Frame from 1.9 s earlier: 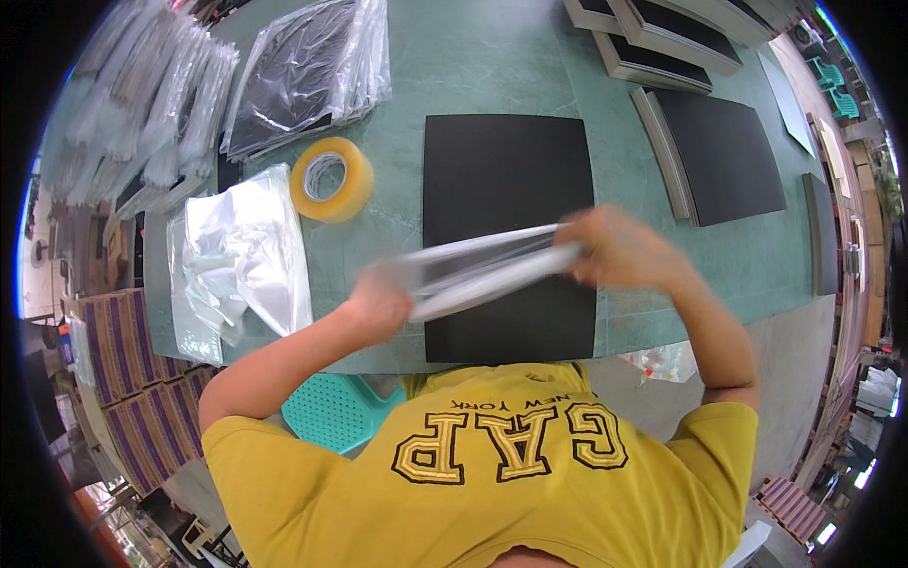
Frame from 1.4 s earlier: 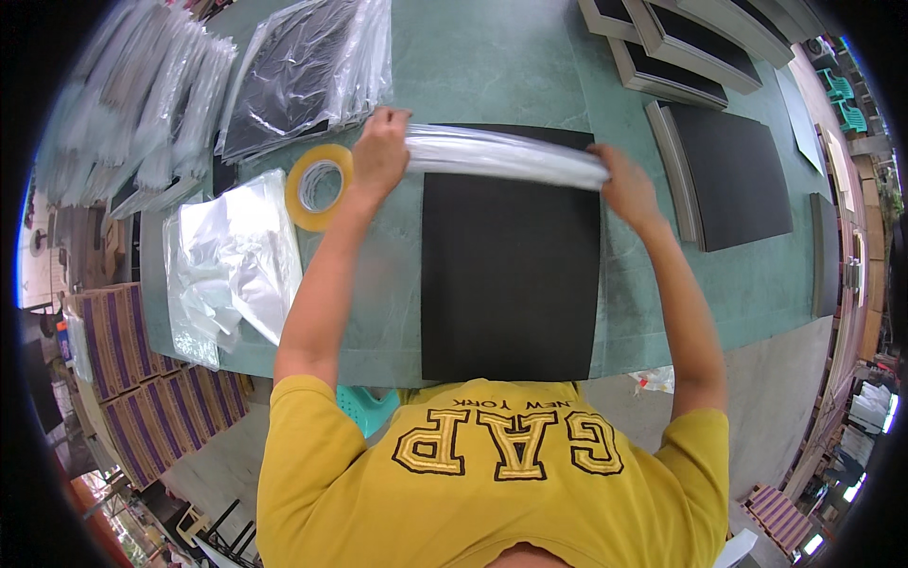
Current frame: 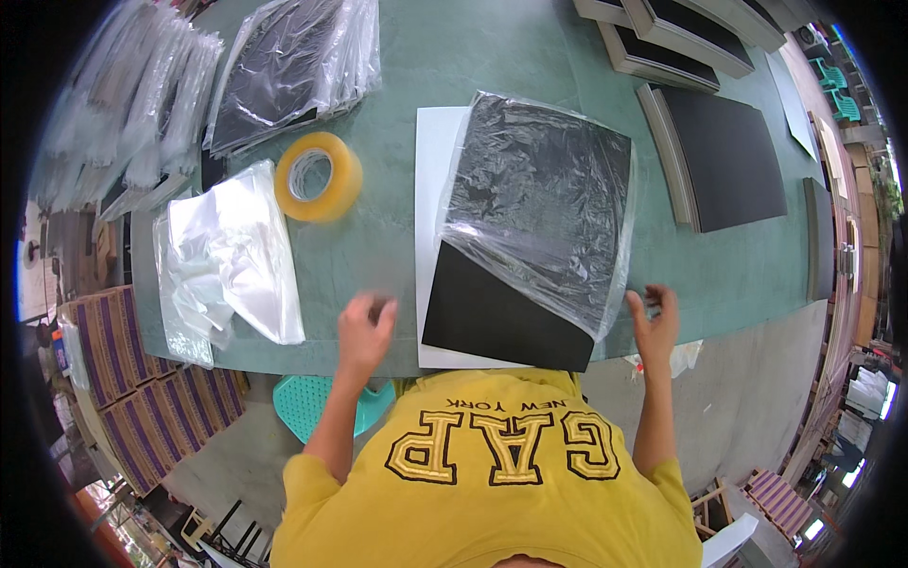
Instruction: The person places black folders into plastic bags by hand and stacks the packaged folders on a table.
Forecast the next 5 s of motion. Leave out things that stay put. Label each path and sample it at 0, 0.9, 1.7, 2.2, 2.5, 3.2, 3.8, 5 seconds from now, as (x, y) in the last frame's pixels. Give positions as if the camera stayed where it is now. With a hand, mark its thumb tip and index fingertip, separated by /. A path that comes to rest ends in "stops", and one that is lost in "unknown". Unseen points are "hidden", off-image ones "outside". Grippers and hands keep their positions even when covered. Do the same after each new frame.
clear plastic bag: (539, 210) (507, 233) (297, 66) (287, 47) (300, 55) (300, 55) (300, 55) hidden
black folder: (528, 234) (506, 241) (297, 64) (284, 43) (292, 65) (292, 65) (292, 65) hidden
black folder: hidden hidden (505, 228) (505, 228) (497, 184) (479, 196) (476, 212) (291, 52)
clear plastic bag: hidden hidden hidden hidden (500, 180) (492, 198) (490, 211) (293, 47)
left hand: (404, 307)/(398, 294) (415, 353)/(419, 346) (246, 118)/(239, 105) (274, 87)/(272, 89) (431, 280)/(441, 249) (525, 336)/(525, 320) (544, 338)/(545, 327) (231, 112)/(242, 106)
right hand: (613, 304)/(628, 294) (598, 352)/(598, 341) (657, 324)/(650, 319) (594, 290)/(588, 290) (602, 204)/(562, 192) (569, 261)/(541, 253) (533, 278)/(531, 254) (574, 296)/(592, 269)

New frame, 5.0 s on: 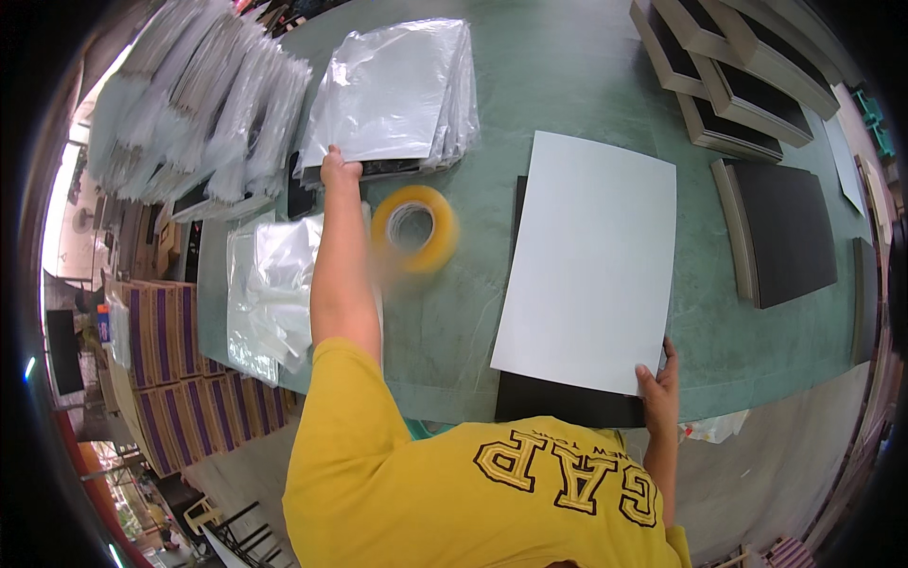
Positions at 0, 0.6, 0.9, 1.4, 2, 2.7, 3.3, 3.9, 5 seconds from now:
clear plastic bag: hidden (324, 293) (323, 293) (318, 288) (415, 354) (238, 434) (349, 324) (557, 306) (575, 303)
crumpled clear plastic bag: hidden hidden hidden (316, 249) (507, 283) (370, 356) (343, 311) (316, 260) (316, 260)
left hand: (321, 146)/(332, 141) (298, 238)/(282, 242) (338, 285)/(312, 276) (252, 287)/(255, 285) (448, 277)/(456, 277) (184, 483)/(168, 479) (397, 294)/(408, 300) (604, 322)/(603, 291) (387, 298)/(382, 277)
right hand: (640, 366)/(658, 341) (664, 382)/(679, 358) (657, 365)/(667, 340) (669, 371)/(677, 351) (548, 303)/(526, 288) (360, 329)/(362, 322) (521, 229)/(450, 264) (623, 361)/(622, 348) (718, 332)/(711, 323)

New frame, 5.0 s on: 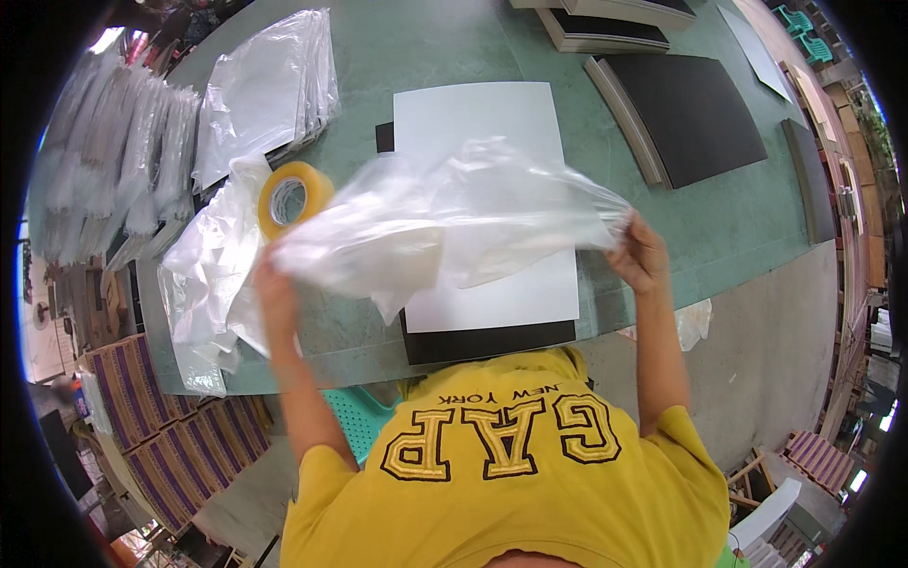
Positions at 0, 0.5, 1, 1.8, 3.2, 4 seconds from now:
white-faced folder: (482, 206) (482, 206) (482, 206) (482, 206) (479, 208) (480, 226)
clear plastic bag: (454, 227) (445, 289) (394, 250) (487, 284) (457, 84) (485, 130)
clear plastic bag: hidden hidden hidden hidden (365, 253) (348, 223)
left hand: (279, 274)/(271, 257) (434, 260)/(422, 257) (431, 244)/(407, 217) (338, 275)/(360, 254) (353, 99)/(367, 98) (430, 146)/(438, 125)
right hand: (627, 219)/(616, 213) (529, 230)/(507, 231) (512, 254)/(513, 259) (523, 305)/(516, 280) (571, 81)/(553, 92) (530, 190)/(521, 164)

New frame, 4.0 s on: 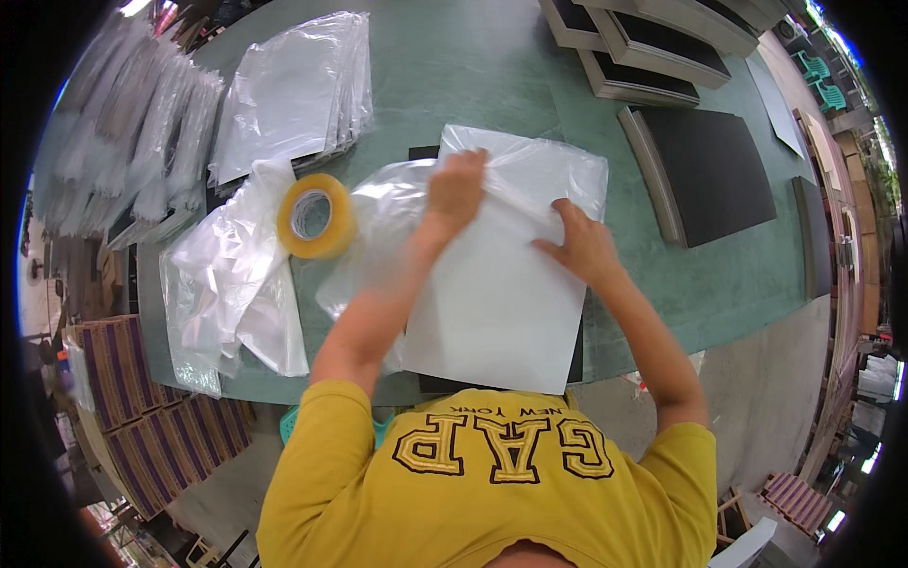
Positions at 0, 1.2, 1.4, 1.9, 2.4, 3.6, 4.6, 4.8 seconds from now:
white-faced folder: (504, 263) (548, 298) (552, 311) (569, 249) (291, 87) (304, 101) stops
clear plastic bag: (525, 170) (549, 294) (552, 306) (571, 252) (297, 79) (309, 95) stops
clear plastic bag: (376, 241) (350, 400) (376, 382) (395, 396) (412, 168) (468, 306) (479, 298) (473, 296)
left hand: (469, 177)/(480, 158) (405, 416)/(407, 406) (448, 393)/(464, 377) (446, 267)/(451, 235) (283, 119)/(288, 135) (511, 278)/(503, 241) (523, 291)/(517, 268) (511, 286)/(506, 272)
right hand: (558, 237)/(555, 210) (592, 429)/(591, 423) (599, 418)/(598, 412) (600, 433)/(593, 434) (587, 373)/(580, 373) (542, 358)/(532, 349) (549, 264)/(554, 268) (581, 261)/(577, 267)

